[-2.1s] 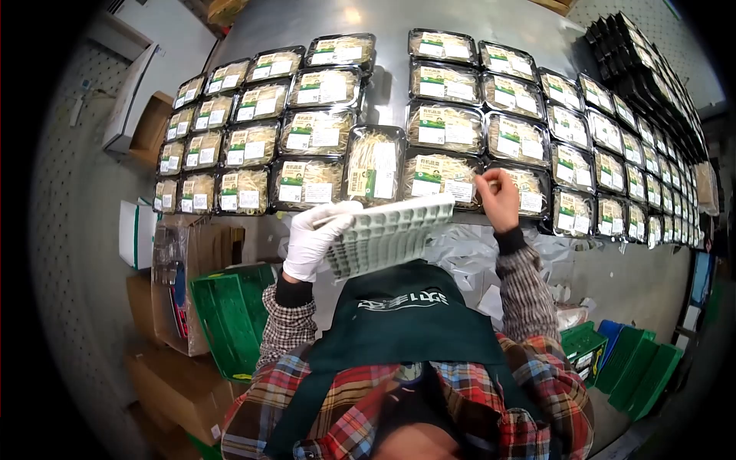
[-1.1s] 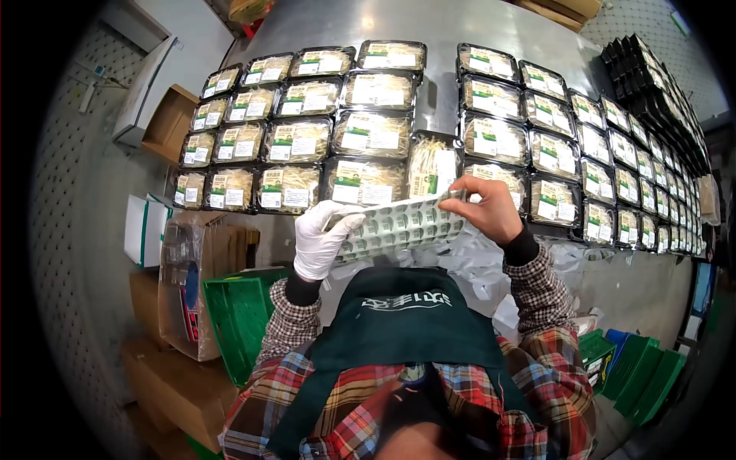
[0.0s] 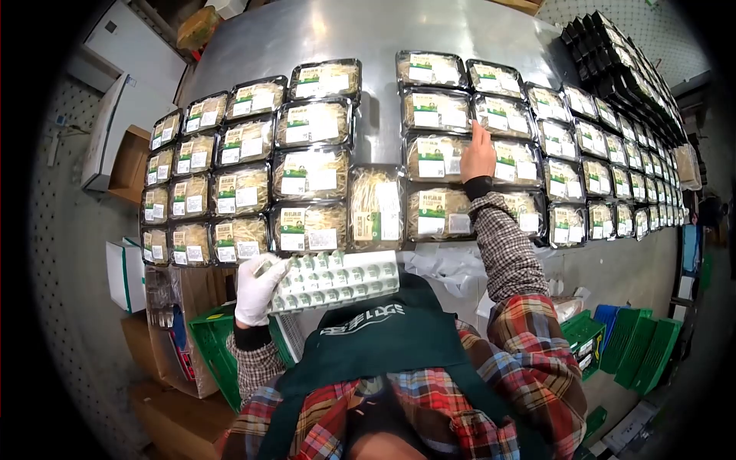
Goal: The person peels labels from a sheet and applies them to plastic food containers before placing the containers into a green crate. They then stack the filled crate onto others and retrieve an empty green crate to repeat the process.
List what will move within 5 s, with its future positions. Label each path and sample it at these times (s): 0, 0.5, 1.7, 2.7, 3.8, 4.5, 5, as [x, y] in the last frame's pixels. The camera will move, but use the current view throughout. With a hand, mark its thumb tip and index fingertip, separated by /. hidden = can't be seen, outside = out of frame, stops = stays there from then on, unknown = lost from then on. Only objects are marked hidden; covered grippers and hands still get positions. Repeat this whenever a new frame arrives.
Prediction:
sheet of green and white labels: [333, 281] [320, 284] [258, 331] [281, 320] [250, 318] [212, 300] [214, 241]
left hand: [283, 262]/[284, 269] [267, 283]/[266, 291] [211, 318]/[213, 321] [250, 332]/[249, 324] [217, 297]/[226, 295] [182, 286]/[186, 275] [183, 235]/[189, 230]
right hand: [467, 141]/[475, 121] [450, 65]/[457, 55] [454, 233]/[462, 234] [450, 221]/[453, 217] [275, 270]/[277, 256] [324, 164]/[326, 141] [304, 120]/[310, 109]

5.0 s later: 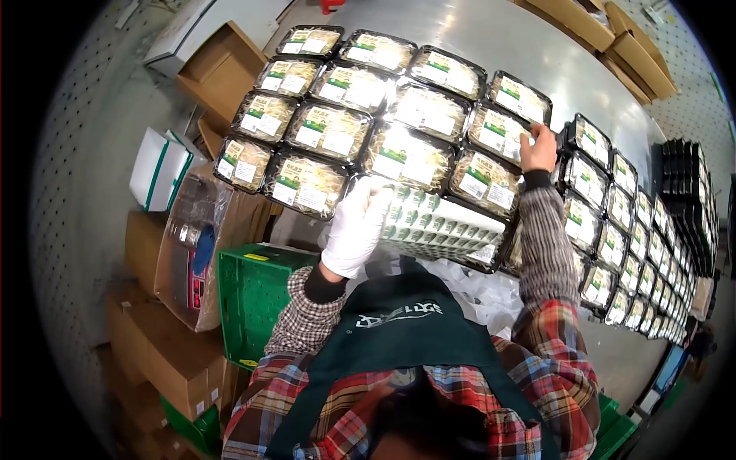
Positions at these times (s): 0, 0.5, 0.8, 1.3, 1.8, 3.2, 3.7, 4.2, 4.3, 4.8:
sheet of green and white labels: [439, 225] [452, 232] [457, 223] [466, 254] [422, 229] [281, 292] [282, 266] [270, 297] [283, 294] [245, 300]
left hand: [387, 195]/[390, 190] [416, 182]/[416, 184] [423, 177]/[423, 188] [417, 231]/[420, 224] [363, 216]/[369, 218] [266, 282]/[272, 266] [238, 250]/[244, 247] [237, 260]/[239, 261] [243, 258]/[246, 259] [219, 276]/[220, 270]
right hand: [517, 137]/[524, 130] [448, 195]/[449, 166] [453, 188]/[453, 175] [539, 97]/[547, 81] [470, 70]/[483, 58] [433, 155]/[444, 152] [338, 254]/[349, 256] [309, 283]/[297, 275] [328, 277]/[321, 271] [399, 208]/[418, 188]

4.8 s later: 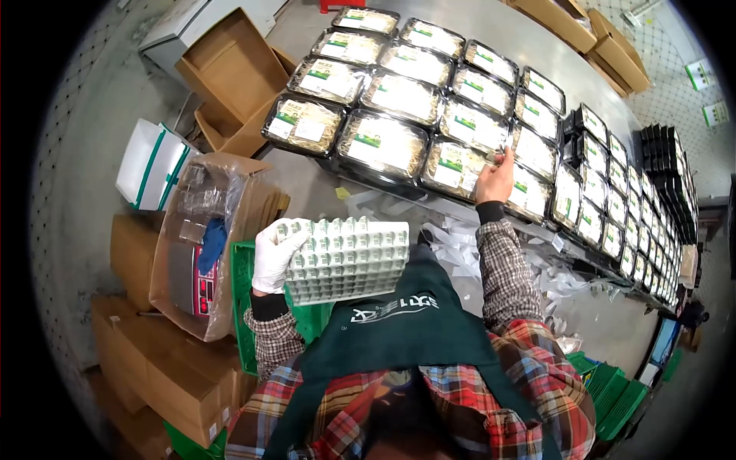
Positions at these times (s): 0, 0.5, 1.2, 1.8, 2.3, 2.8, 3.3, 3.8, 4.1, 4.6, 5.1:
sheet of green and white labels: [345, 260] [324, 238] [340, 197] [355, 204] [348, 208] [341, 194] [326, 182] [334, 212] [305, 233] [234, 212] [217, 195]
left hand: [307, 233]/[307, 226] [272, 236]/[273, 231] [301, 163]/[302, 160] [306, 155]/[307, 153] [298, 157]/[297, 154] [287, 154]/[286, 144] [258, 145]/[269, 152] [251, 185]/[256, 179] [225, 212]/[231, 210] [186, 244]/[188, 238] [197, 228]/[197, 242]
right hand: [483, 164]/[501, 146] [428, 113]/[438, 108] [350, 148]/[333, 133] [438, 60]/[443, 42] [449, 32]/[456, 25] [390, 18]/[396, 14] [283, 134]/[265, 120] [363, 37]/[375, 25] [375, 43]/[380, 24] [351, 76]/[363, 64] [317, 115]/[328, 113]

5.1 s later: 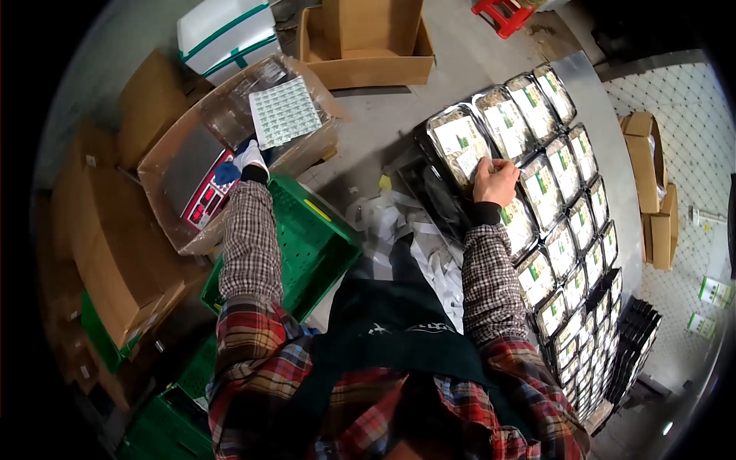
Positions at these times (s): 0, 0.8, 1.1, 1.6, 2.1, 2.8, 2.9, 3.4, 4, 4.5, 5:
pair of labeled sprout containers: [483, 135] [479, 141] [301, 218] [245, 290] stops
pair of labeled sprout containers: [544, 101] [542, 97] [536, 77] [271, 266] [265, 257] stops
pair of labeled sprout containers: [506, 224] [506, 224] [506, 224] hidden hidden [523, 217] [514, 218] [290, 307] [292, 318] [280, 323] [295, 293]
pair of labeled sprout containers: [574, 161] hidden hidden hidden hidden [574, 159] [573, 153] [576, 154] [289, 240] [292, 226] [292, 226]
left hand: [252, 141]/[240, 154] [463, 97]/[452, 88] [256, 239]/[257, 244] [234, 303]/[228, 306] [269, 292]/[272, 293] [525, 180]/[512, 171] [507, 184]/[496, 174] [264, 320]/[266, 326] [276, 342]/[276, 342] [273, 336]/[271, 337] [279, 306]/[270, 297]
right hand: [488, 160]/[496, 166] [562, 108]/[569, 115] [568, 66]/[577, 70] [274, 241]/[281, 239] [286, 251]/[286, 239] [581, 179]/[585, 178] [583, 175]/[586, 174] [608, 157]/[614, 151] [282, 221]/[290, 218] [281, 320]/[287, 307] [309, 265]/[308, 262]

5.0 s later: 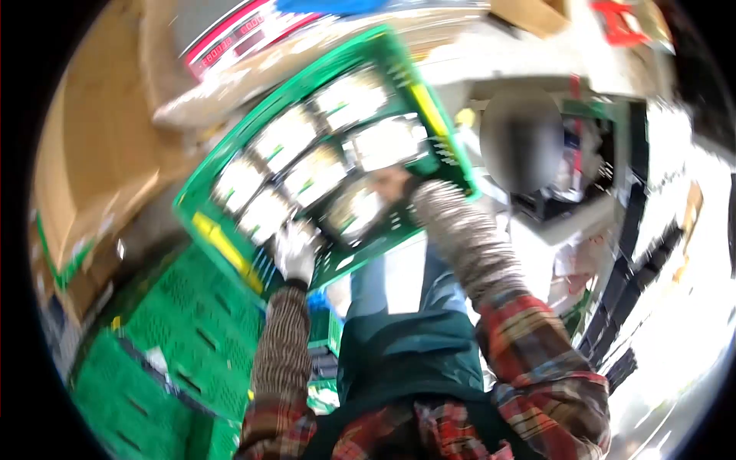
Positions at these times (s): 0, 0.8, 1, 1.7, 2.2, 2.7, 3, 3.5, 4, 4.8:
pair of labeled sprout containers: hidden [652, 300] [648, 298] [266, 215] [244, 207] stops
pair of labeled sprout containers: hidden [625, 296] [618, 291] [495, 243] [371, 231] [388, 203] [388, 203] hidden hidden hidden
labeled sprout container: hidden [623, 341] [623, 341] [623, 341] [623, 341] [623, 341] [623, 341] [645, 313] [644, 271] [320, 198]
labeled sprout container: hidden [601, 354] hidden hidden hidden hidden [613, 352] [617, 319] [632, 266] [418, 191]
labeled sprout container: hidden [669, 263] [669, 263] [669, 263] [669, 263] [669, 263] [669, 263] [669, 263] [667, 259] [285, 153]
labeled sprout container: hidden [663, 290] [663, 290] [663, 290] [663, 290] [663, 290] [663, 290] [663, 290] [659, 276] [392, 130]
left hand: [303, 240]/[290, 223] [670, 273]/[666, 255] [666, 268]/[660, 259] [231, 214]/[223, 217] [252, 232]/[235, 212] [430, 244]/[423, 213] [644, 337]/[656, 325] [667, 296]/[665, 295] [669, 266]/[669, 261] [261, 186]/[252, 191]
right hand: [369, 187]/[366, 182] [643, 318]/[636, 322] [631, 315]/[630, 318] [557, 235]/[557, 226] [338, 206]/[358, 202] [513, 308]/[522, 293] [627, 361]/[631, 359] [645, 335]/[644, 332] [648, 297]/[644, 298] [450, 133]/[457, 122]

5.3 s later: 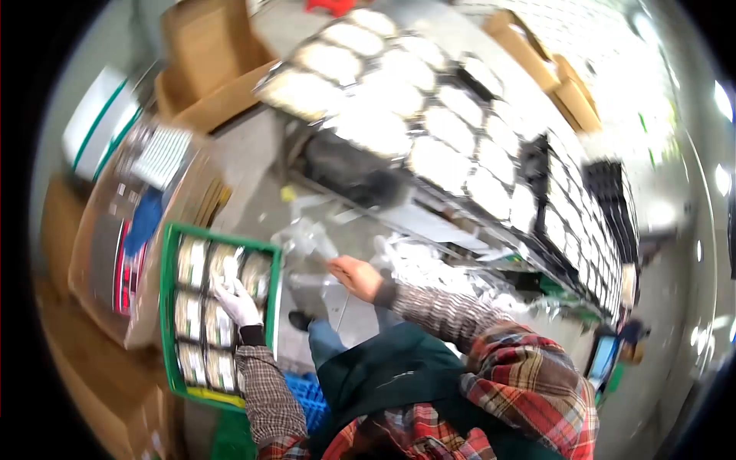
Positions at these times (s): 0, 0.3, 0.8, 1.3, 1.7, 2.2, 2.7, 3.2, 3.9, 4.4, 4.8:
pair of labeled sprout containers: [561, 213] [561, 213] [559, 215] [472, 248] [262, 345] [266, 384] [188, 305] [238, 272] stops
pair of labeled sprout containers: [559, 160] [559, 160] [550, 160] [566, 148] [358, 228] [230, 296] [178, 274] [207, 265] stops
pair of labeled sprout containers: [576, 234] [576, 234] [576, 234] [576, 234] [576, 234] [576, 234] [576, 234] [576, 234] [576, 234] [580, 237] [469, 299]
pair of labeled sprout containers: [577, 184] [577, 184] hidden hidden hidden hidden hidden hidden [581, 186] [563, 183] [563, 178]
left hand: [237, 282]/[216, 273] [527, 208]/[527, 197] [550, 198]/[543, 197] [437, 267]/[429, 270] [245, 366]/[247, 368] [241, 385]/[248, 387] [206, 316]/[198, 316] [376, 245]/[369, 245] [573, 220]/[568, 212] [575, 225]/[568, 219] [456, 318]/[440, 328]
right hand: [339, 274]/[333, 264] [575, 216]/[573, 216] [562, 167]/[561, 169] [577, 135]/[582, 134] [381, 180]/[382, 175] [217, 285]/[221, 266] [215, 252]/[205, 250] [543, 250]/[543, 245] [583, 188]/[591, 187] [575, 190]/[576, 192] [576, 180]/[578, 182]

